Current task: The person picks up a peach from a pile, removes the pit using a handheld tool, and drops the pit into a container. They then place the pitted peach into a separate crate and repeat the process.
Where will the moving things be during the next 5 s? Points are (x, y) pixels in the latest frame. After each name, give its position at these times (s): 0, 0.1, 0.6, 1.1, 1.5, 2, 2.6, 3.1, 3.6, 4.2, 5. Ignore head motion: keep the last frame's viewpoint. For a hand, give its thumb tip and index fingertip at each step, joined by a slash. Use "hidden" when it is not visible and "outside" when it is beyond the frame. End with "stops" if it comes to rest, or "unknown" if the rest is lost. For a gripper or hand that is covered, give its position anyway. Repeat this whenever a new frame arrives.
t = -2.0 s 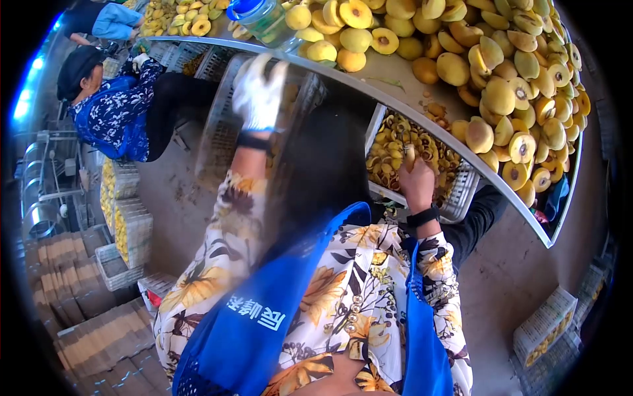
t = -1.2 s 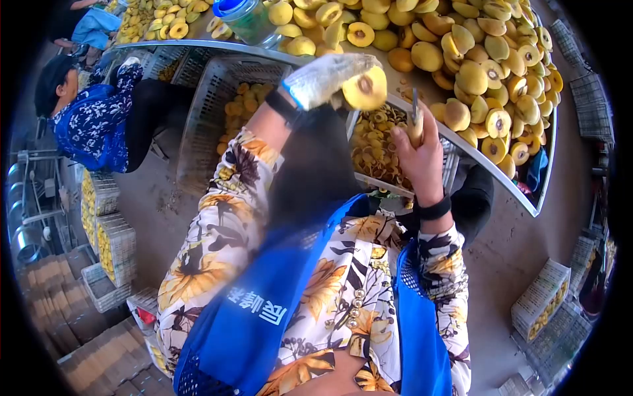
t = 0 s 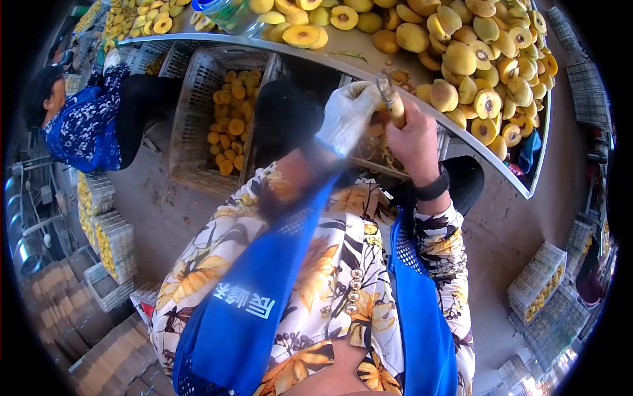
wooden-handled pitting tool: (392, 99) (362, 129) (386, 110) (377, 114) (375, 114) (366, 120) (379, 120) (404, 120) (421, 88) (377, 110) (396, 116)
yellow peach half: (380, 107) (384, 107) (378, 95) (380, 98) (374, 94) (373, 104) (305, 68) hidden hidden hidden hidden
yellow peach half: (301, 36) (301, 36) (301, 36) (301, 36) (301, 36) (301, 36) (301, 36) (317, 36) (382, 89) (370, 92) (351, 83)
left hand: (379, 92)/(382, 88) (374, 92)/(376, 83) (369, 85)/(369, 70) (377, 85)/(379, 76) (366, 80)/(369, 71) (371, 83)/(376, 88) (294, 51)/(305, 54) (319, 41)/(310, 34) (384, 106)/(373, 55) (356, 74)/(361, 69) (342, 69)/(339, 60)
right hand: (384, 120)/(385, 105) (370, 135)/(367, 122) (380, 126)/(391, 126) (370, 134)/(380, 132) (362, 129)/(364, 130) (351, 143)/(352, 139) (366, 145)/(362, 142) (389, 132)/(393, 125) (405, 91)/(393, 95) (367, 126)/(380, 125) (393, 129)/(382, 134)

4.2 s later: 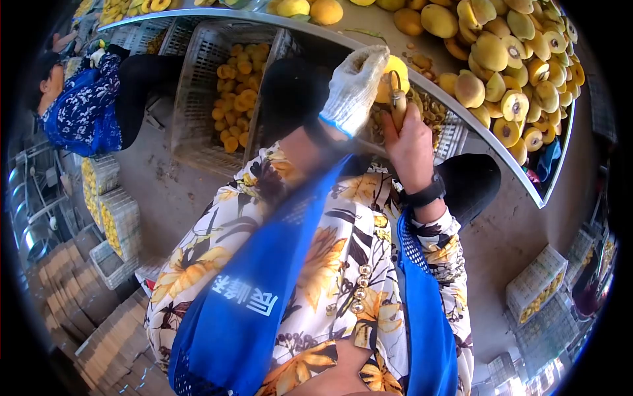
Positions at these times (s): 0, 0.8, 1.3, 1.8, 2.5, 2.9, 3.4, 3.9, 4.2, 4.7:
wooden-handled pitting tool: (398, 99) (421, 112) (377, 119) (404, 87) (408, 77) (406, 83) (396, 92) (387, 99) (385, 100) (386, 120)
yellow peach half: (392, 79) (370, 67) hidden hidden hidden hidden hidden hidden hidden hidden
yellow peach half: (325, 11) (325, 11) (350, 23) (374, 36) (388, 49) (405, 57) (398, 57) (399, 71) (400, 75) hidden
left hand: (377, 58)/(383, 52) (362, 50)/(357, 39) (337, 17)/(328, 6) (382, 18)/(368, 5) (362, 12)/(396, 28) (386, 29)/(404, 39) (385, 37)/(388, 33) (398, 45)/(399, 50) (398, 42)/(403, 53) outside
right hand: (386, 116)/(401, 116) (417, 126)/(403, 130) (375, 131)/(383, 115) (390, 101)/(404, 89) (398, 96)/(413, 88) (397, 105)/(410, 100) (383, 108)/(390, 103) (373, 115)/(377, 111) (368, 120)/(371, 120) (381, 134)/(388, 135)

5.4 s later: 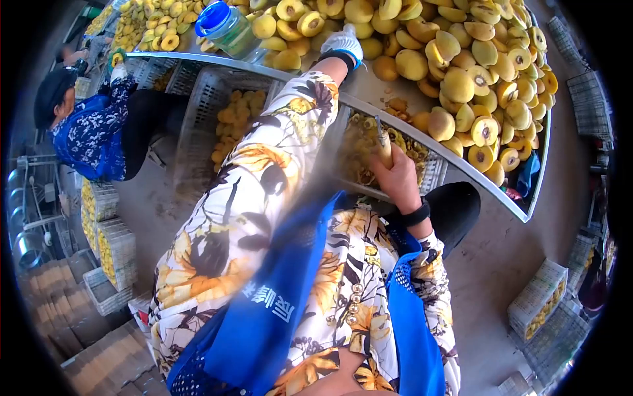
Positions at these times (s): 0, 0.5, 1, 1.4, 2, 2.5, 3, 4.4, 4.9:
wooden-handled pitting tool: (383, 144) (420, 103) (392, 127) (378, 137) (369, 144) (361, 166) (369, 160) (365, 139) (369, 140)
yellow peach half: (372, 79) (395, 114) (363, 117) (376, 120) (374, 127) hidden hidden hidden hidden
yellow peach half: (287, 61) (287, 61) (287, 61) (287, 61) (287, 61) (287, 61) hidden (368, 119) (353, 104)
left hand: (358, 48)/(346, 36) (388, 122)/(398, 109) (359, 111)/(359, 93) (373, 108)/(372, 97) (375, 105)/(379, 107) (252, 76)/(235, 74) (310, 60)/(287, 45) (365, 102)/(370, 96) (330, 77)/(348, 88)
right hand: (376, 157)/(384, 151) (411, 115)/(396, 121) (381, 139)/(395, 140) (371, 155)/(381, 153) (363, 161)/(359, 168) (357, 178)/(364, 170) (366, 168)/(371, 160) (354, 157)/(360, 152) (359, 167)/(356, 159)

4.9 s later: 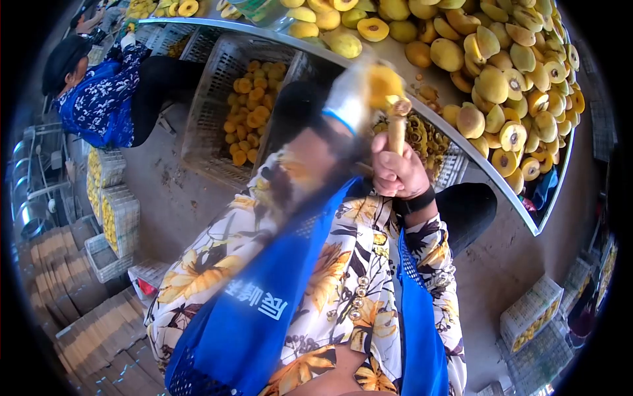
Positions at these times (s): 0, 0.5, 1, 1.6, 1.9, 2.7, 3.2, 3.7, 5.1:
wooden-handled pitting tool: (398, 127) (384, 148) (402, 111) (403, 114) (402, 117) (393, 129) (397, 134) (391, 141) (451, 109)
yellow peach half: (343, 44) (355, 44) (375, 59) (397, 89) (402, 89) (406, 107) (378, 90) hidden hidden
left hand: (360, 52)/(379, 67) (355, 50)/(344, 35) (359, 27)/(379, 42) (406, 92)/(396, 62) (399, 79)/(401, 68) (407, 89)/(410, 84) (361, 59)/(382, 78) (383, 63)/(362, 49) (398, 72)/(414, 66)
right hand: (383, 154)/(380, 145) (378, 160)/(389, 154) (398, 128)/(406, 118) (396, 134)/(406, 129) (387, 134)/(394, 128) (376, 143)/(377, 142) (381, 162)/(379, 154) (386, 155)/(395, 154) (431, 109)/(425, 108)

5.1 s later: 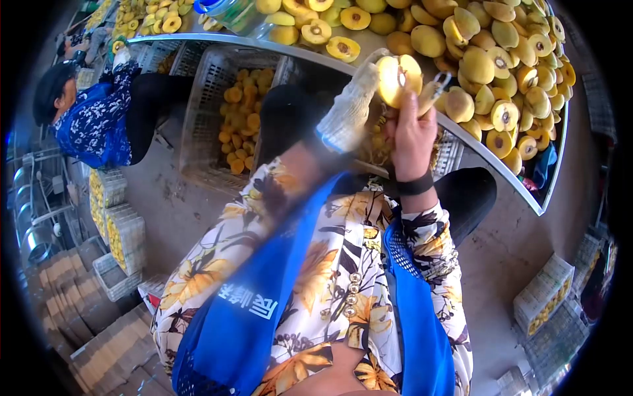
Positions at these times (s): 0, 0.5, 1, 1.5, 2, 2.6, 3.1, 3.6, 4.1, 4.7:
wooden-handled pitting tool: (431, 93) (392, 101) (392, 106) (398, 101) (392, 107) (375, 115) (373, 121) (370, 114) (391, 135) (344, 113)
yellow peach half: (399, 80) (380, 84) (385, 85) (389, 81) (382, 79) (382, 87) (384, 93) (376, 84) (243, 84) (345, 80)
left hand: (367, 62)/(387, 54) (379, 83)/(376, 59) (383, 79)/(381, 63) (387, 77)/(388, 59) (385, 81)/(388, 57) (378, 71)/(377, 64) (383, 75)/(382, 76) (355, 59)/(371, 68) (221, 65)/(244, 66) (327, 64)/(335, 51)
right hand: (410, 95)/(404, 95) (380, 120)/(392, 113) (380, 125)/(393, 123) (385, 122)/(395, 116) (382, 126)/(388, 119) (358, 137)/(359, 130) (355, 144)/(356, 137) (361, 137)/(360, 133) (381, 151)/(382, 150) (337, 135)/(344, 129)

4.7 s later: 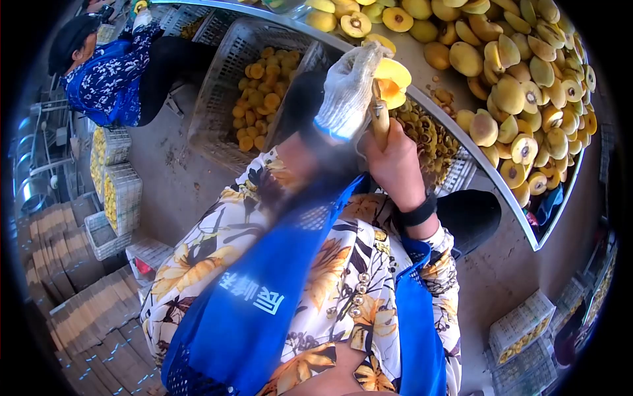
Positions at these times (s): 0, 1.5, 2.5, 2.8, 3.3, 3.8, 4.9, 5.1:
wooden-handled pitting tool: (379, 115) (425, 139) (417, 115) (419, 115) (419, 118) (396, 125) (405, 131) (457, 104)
yellow peach half: (380, 45) (390, 44) (409, 89) (414, 93) (415, 89) (410, 105) hidden hidden
yellow peach half: (355, 24) (355, 24) (355, 24) (355, 24) (355, 24) (355, 24) (369, 25) (437, 74)
left hand: (378, 64)/(386, 52) (400, 56)/(389, 37) (400, 54)/(422, 69) (403, 58)/(423, 70) (422, 74)/(430, 64) (413, 80)/(414, 81) (377, 39)/(372, 28) (421, 84)/(434, 66)
right hand: (368, 135)/(376, 131) (415, 144)/(423, 133) (401, 130)/(404, 129) (404, 130)/(413, 131) (400, 135)/(402, 133) (378, 148)/(377, 145) (396, 142)/(406, 138) (445, 106)/(453, 96)

